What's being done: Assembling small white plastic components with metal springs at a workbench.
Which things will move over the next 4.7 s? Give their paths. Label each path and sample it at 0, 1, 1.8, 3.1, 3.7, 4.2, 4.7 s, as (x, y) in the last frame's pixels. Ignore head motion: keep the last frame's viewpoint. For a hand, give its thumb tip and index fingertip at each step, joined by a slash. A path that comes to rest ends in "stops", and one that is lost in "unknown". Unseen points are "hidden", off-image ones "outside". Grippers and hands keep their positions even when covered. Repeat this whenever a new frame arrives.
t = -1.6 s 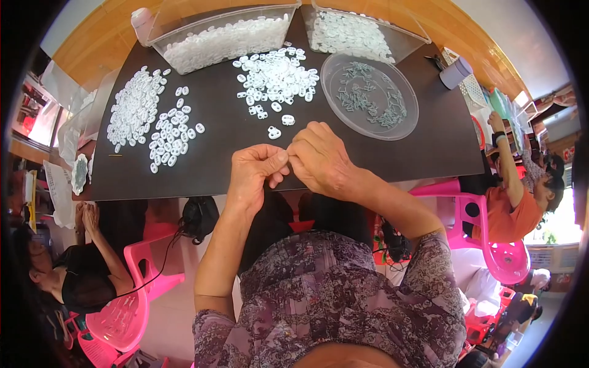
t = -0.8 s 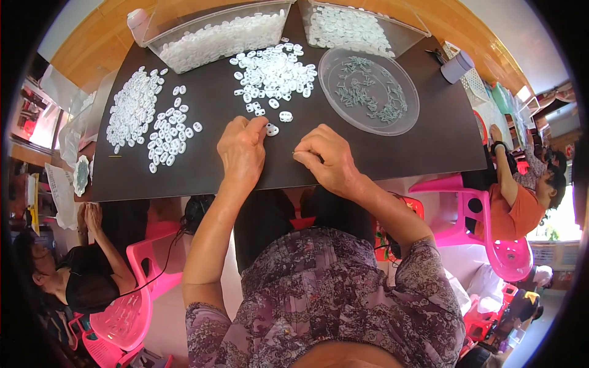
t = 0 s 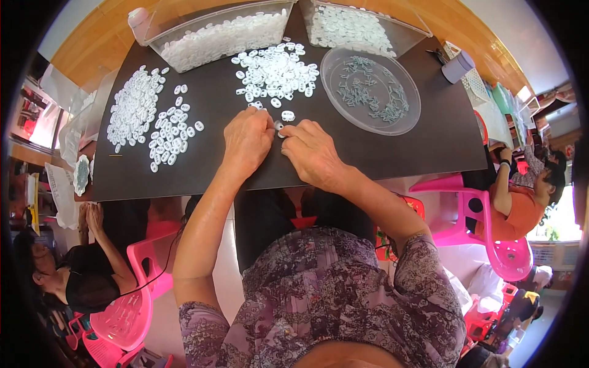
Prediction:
small white plastic insert: hidden hidden (273, 147) (271, 158) stops
small metal spring: hidden hidden (279, 149) (277, 161) (276, 163) hidden hidden
left hand: (268, 128)/(266, 125) (266, 110)/(264, 108) (270, 148)/(274, 148) (268, 160)/(271, 160) (268, 161)/(272, 163) (271, 165)/(274, 164) (271, 165)/(274, 165)
right hand: (288, 150)/(289, 148) (298, 145)/(300, 143) (291, 149)/(288, 147) (284, 163)/(284, 163) stops

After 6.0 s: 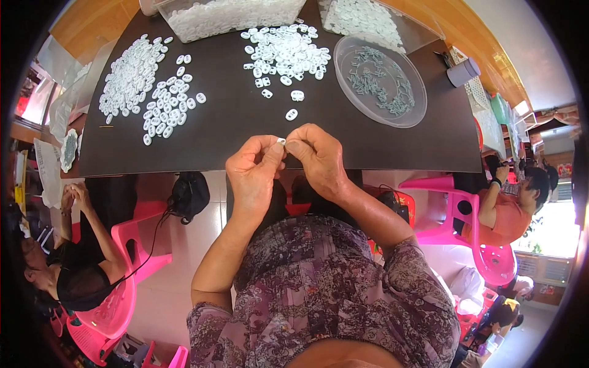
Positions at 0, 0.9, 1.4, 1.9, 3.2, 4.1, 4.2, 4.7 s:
white oval plastic shell: (292, 114) (292, 114) (292, 114) (292, 114) (290, 125) (287, 138) stops
small white plastic insert: (281, 141) (277, 143) (279, 145) (274, 141) (269, 138) (275, 143) stops
left hand: (280, 143)/(283, 143) (276, 144)/(279, 139) (280, 146)/(282, 142) (273, 142)/(277, 137) (267, 137)/(270, 130) (272, 144)/(276, 138) stops
right hand: (292, 142)/(293, 144) (289, 145)/(287, 144) (287, 143)/(290, 143) (287, 141)/(287, 140) (294, 128)/(296, 124) (291, 134)/(286, 129) stops

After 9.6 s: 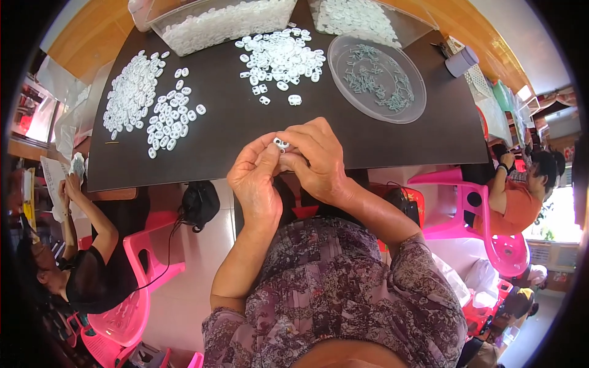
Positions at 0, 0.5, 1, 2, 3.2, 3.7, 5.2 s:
white oval plastic shell: (281, 144) (280, 148) (282, 149) (281, 154) (279, 159) (278, 163) (270, 167)
small white plastic insert: (281, 149) (282, 154) (283, 156) (282, 161) (280, 166) (280, 169) (273, 174)
left hand: (270, 145)/(272, 136) (274, 152)/(274, 142) (277, 154)/(276, 142) (273, 157)/(274, 146) (270, 162)/(271, 150) (269, 168)/(268, 155) (262, 175)/(260, 159)
right hand: (287, 153)/(283, 135) (286, 159)/(286, 139) (288, 160)/(285, 142) (286, 165)/(285, 145) (282, 170)/(284, 148) (279, 172)/(283, 152) (271, 178)/(275, 155)

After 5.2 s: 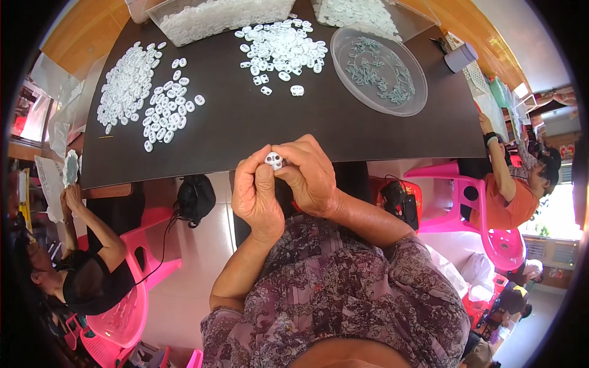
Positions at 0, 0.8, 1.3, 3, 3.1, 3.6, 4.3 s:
small white plastic insert: (276, 166) (274, 168) (274, 169) (273, 166) (273, 165) (277, 152) hidden
left hand: (265, 168)/(263, 151) (266, 169)/(264, 153) (267, 169)/(265, 153) (265, 168)/(266, 155) (264, 167)/(265, 154) (265, 154)/(264, 136) (275, 118)/(278, 105)
right hand: (274, 171)/(279, 146) (275, 169)/(279, 152) (273, 171)/(278, 153) (274, 168)/(277, 154) (273, 165)/(275, 152) (282, 154)/(283, 144) outside

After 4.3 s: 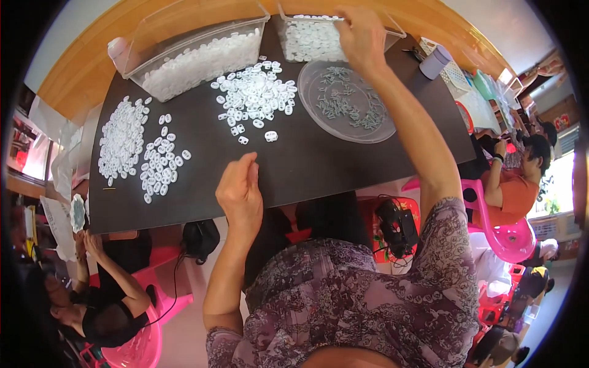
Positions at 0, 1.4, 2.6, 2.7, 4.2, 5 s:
white oval plastic shell: (271, 137) (253, 155) (250, 158) stops
small white plastic insert: hidden hidden (285, 179) (285, 178) (277, 179) (270, 186)
small metal spring: hidden hidden hidden hidden (284, 174) (275, 187)
left hand: (253, 166)/(254, 155) (248, 156)/(251, 149) (281, 173)/(281, 173) (282, 173)/(282, 173) (273, 178)/(276, 176) (271, 186)/(274, 183)
right hand: (339, 22)/(342, 13) (270, 156)/(272, 153) (318, 115)/(317, 115) (317, 115)/(317, 115) (290, 176)/(288, 171) (280, 184)/(280, 179)

